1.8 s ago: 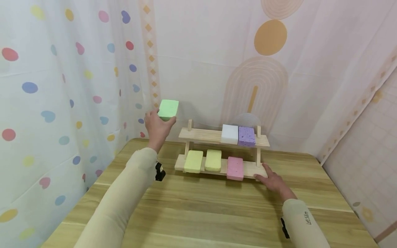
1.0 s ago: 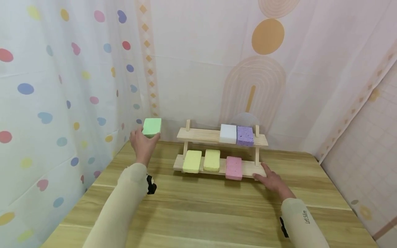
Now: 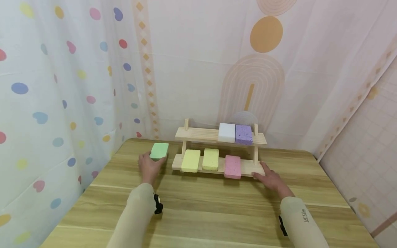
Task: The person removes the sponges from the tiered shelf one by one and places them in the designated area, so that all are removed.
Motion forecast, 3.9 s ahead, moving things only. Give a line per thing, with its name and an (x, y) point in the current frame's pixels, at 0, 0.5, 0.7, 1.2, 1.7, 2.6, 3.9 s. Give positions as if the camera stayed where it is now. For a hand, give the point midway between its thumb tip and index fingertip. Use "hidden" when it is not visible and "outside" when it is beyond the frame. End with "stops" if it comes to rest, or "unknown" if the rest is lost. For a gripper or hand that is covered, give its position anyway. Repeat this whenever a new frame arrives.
green sponge: (159, 151) (163, 157) stops
left hand: (150, 154) (152, 160) (153, 161) (150, 157) (150, 144) (161, 121) (207, 120)

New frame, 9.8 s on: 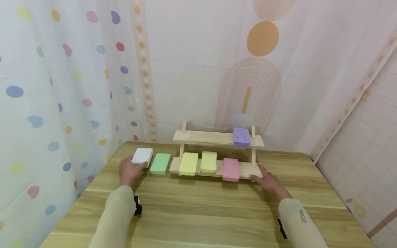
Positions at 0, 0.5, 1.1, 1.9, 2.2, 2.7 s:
left hand: (131, 160) (132, 162) (132, 163) (138, 141) (157, 134) (189, 129)

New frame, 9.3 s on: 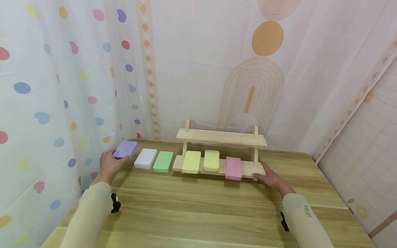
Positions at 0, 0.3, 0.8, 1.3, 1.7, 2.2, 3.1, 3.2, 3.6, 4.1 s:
purple sponge: (125, 149) (126, 154) (128, 157) stops
left hand: (115, 153) (115, 157) (116, 160) (118, 153) (128, 147) (146, 148) (175, 157) (177, 159) (182, 163) (183, 164)

